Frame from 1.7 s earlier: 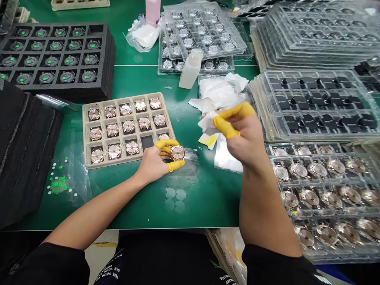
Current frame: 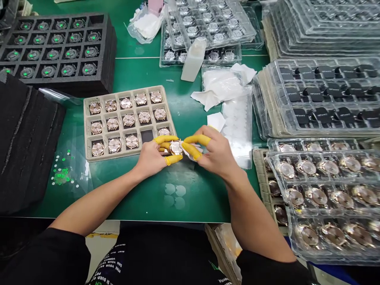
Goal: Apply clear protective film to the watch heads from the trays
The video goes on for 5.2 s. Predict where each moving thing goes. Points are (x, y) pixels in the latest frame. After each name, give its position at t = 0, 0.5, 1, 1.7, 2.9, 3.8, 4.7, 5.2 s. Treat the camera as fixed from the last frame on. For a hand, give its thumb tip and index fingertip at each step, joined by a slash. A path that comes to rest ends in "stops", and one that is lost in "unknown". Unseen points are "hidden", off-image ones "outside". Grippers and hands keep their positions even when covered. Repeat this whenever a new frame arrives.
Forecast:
rose gold watch head: (176, 148) (177, 149) (176, 147) (175, 147) (176, 147) (176, 148) (157, 140) (148, 136)
rose gold watch head: (132, 142) (132, 142) (132, 142) (132, 142) (132, 142) (132, 142) (131, 143) (177, 142)
small crumpled white cloth: (188, 151) (197, 130) stops
clear sheet of round protective films: (176, 186) (182, 181) (181, 181) (177, 183) (178, 179) (175, 182) (170, 194) (174, 187)
left hand: (182, 159)/(179, 141) (180, 159)/(180, 142) (183, 160)/(178, 140) (182, 160)/(178, 141) (183, 159)/(178, 140) (182, 159)/(179, 139) (183, 171)/(184, 160) (186, 162)/(183, 148)
right hand: (181, 146)/(180, 146) (194, 142)/(190, 131) (195, 145)/(195, 146) (179, 149)/(180, 147) (195, 128)/(199, 140) (175, 142)/(177, 141) (143, 137)/(138, 138) (169, 142)/(179, 126)

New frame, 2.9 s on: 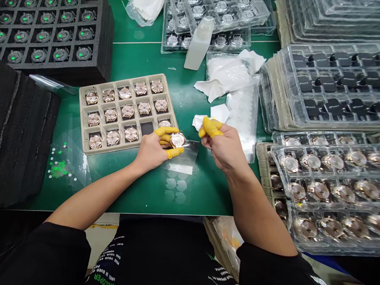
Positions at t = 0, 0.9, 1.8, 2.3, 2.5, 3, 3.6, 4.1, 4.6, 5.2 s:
rose gold watch head: (178, 140) (178, 141) (157, 133) (147, 129) stops
rose gold watch head: (131, 134) (131, 134) (128, 136) (177, 134) (181, 145) (179, 141) (175, 142) (176, 142) (176, 141) (180, 141)
small crumpled white cloth: (199, 122) (199, 122) (199, 122) (199, 122) (199, 122) (202, 122) (178, 145) (178, 145) (182, 143) (197, 145)
clear sheet of round protective films: (179, 173) (176, 176) (170, 187) (175, 181) (171, 181) (178, 176) (175, 178) (176, 178) (177, 178) (180, 176)
left hand: (184, 152)/(179, 133) (184, 152)/(181, 132) (184, 165)/(186, 154) (188, 156)/(185, 141) (188, 160)/(184, 136) (185, 153)/(182, 134) (186, 155)/(182, 134) stops
right hand: (199, 119)/(202, 132) (177, 134)/(179, 134) (143, 130)/(138, 131) (171, 134)/(181, 117) (175, 145)/(184, 130) (204, 119)/(202, 115) (182, 143)/(181, 142) (180, 141)/(178, 141) stops

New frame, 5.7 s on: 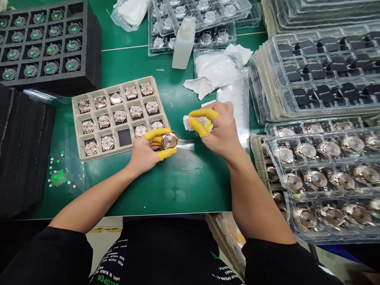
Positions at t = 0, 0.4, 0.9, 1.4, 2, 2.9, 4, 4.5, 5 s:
rose gold watch head: (170, 141) (173, 148) (172, 144) (170, 140) stops
small crumpled white cloth: (191, 123) (183, 122) stops
small yellow pad: (204, 122) (204, 122) (204, 122) (204, 122) (204, 122) (204, 122) (204, 122) (212, 124) (217, 122)
flat white wipe: (208, 105) (208, 105) (208, 105) (208, 105) (208, 105) (208, 105) (208, 105) (218, 112) (222, 102)
left hand: (178, 152)/(172, 133) (175, 157)/(177, 141) (179, 158)/(175, 136) (177, 153)/(172, 133) stops
right hand: (187, 123)/(187, 116) (180, 142)/(178, 140) (180, 133)/(179, 136) (181, 137)/(181, 136) (173, 138)/(173, 139) (171, 137)/(174, 139) (200, 120)/(204, 113) (213, 129)/(222, 123) (216, 118)/(228, 110)

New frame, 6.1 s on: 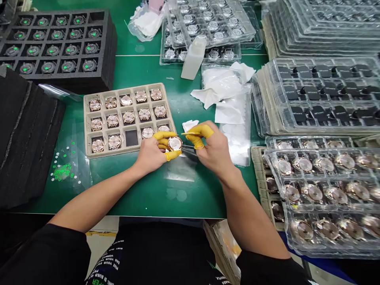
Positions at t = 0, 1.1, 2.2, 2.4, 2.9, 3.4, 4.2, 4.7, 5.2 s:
rose gold watch head: (175, 143) (173, 142) (185, 130) (149, 126) (140, 132) (131, 137) stops
rose gold watch head: (115, 142) (115, 142) (115, 142) (115, 142) (113, 144) (136, 144) (175, 144) (174, 145) (171, 146)
small crumpled white cloth: (190, 125) (190, 125) (190, 125) (190, 125) (190, 125) (190, 125) (190, 125) (176, 145) (173, 146)
small yellow pad: (190, 135) (180, 149) (211, 126) (215, 122) stops
left hand: (181, 154)/(177, 137) (179, 154)/(176, 136) (184, 156)/(179, 131) (183, 158)/(181, 150) unknown
right hand: (192, 140)/(188, 138) (194, 148)/(183, 157) (183, 129)/(183, 119) (155, 124)/(149, 120) (120, 137)/(116, 140) (146, 127)/(148, 113) (192, 123)/(194, 115) (179, 142)/(178, 142) (176, 141)/(176, 142)

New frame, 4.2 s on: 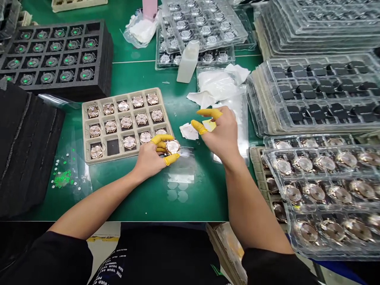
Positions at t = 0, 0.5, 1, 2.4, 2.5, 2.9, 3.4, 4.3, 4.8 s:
small crumpled white cloth: (189, 131) (173, 149) (170, 150) (195, 133) stops
right hand: (189, 127)/(190, 118) (175, 146)/(174, 146) (173, 145)/(173, 145) (186, 145)/(183, 137) (185, 149)/(182, 141) (188, 148)/(185, 140) (187, 147)/(189, 144) (184, 145)/(186, 145) (174, 148)/(176, 147)

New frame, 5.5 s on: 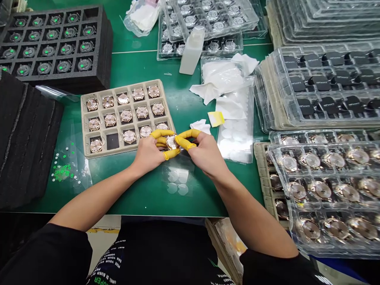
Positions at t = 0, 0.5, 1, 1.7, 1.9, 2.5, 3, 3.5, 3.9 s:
rose gold watch head: (172, 142) (173, 141) (173, 142) (172, 140) (172, 141) (172, 142) (172, 143) (175, 144) (112, 137)
clear sheet of round protective films: (178, 173) (177, 172) (174, 173) (168, 176) (168, 176) (167, 176) (165, 178) stops
left hand: (181, 155)/(174, 135) (180, 153)/(173, 134) (179, 155)/(174, 135) (182, 157)/(174, 134) (180, 156)/(175, 135) (179, 155)/(175, 135) (179, 156)/(177, 136) (180, 155)/(178, 134) (174, 145)/(178, 139)
right hand: (176, 140)/(176, 139) (178, 140)/(179, 135) (170, 138)/(176, 143) (173, 149)/(173, 142) (173, 149)/(173, 141) (175, 148)/(174, 140) (169, 147)/(173, 140) (174, 140)/(178, 130) (118, 136)/(114, 134)

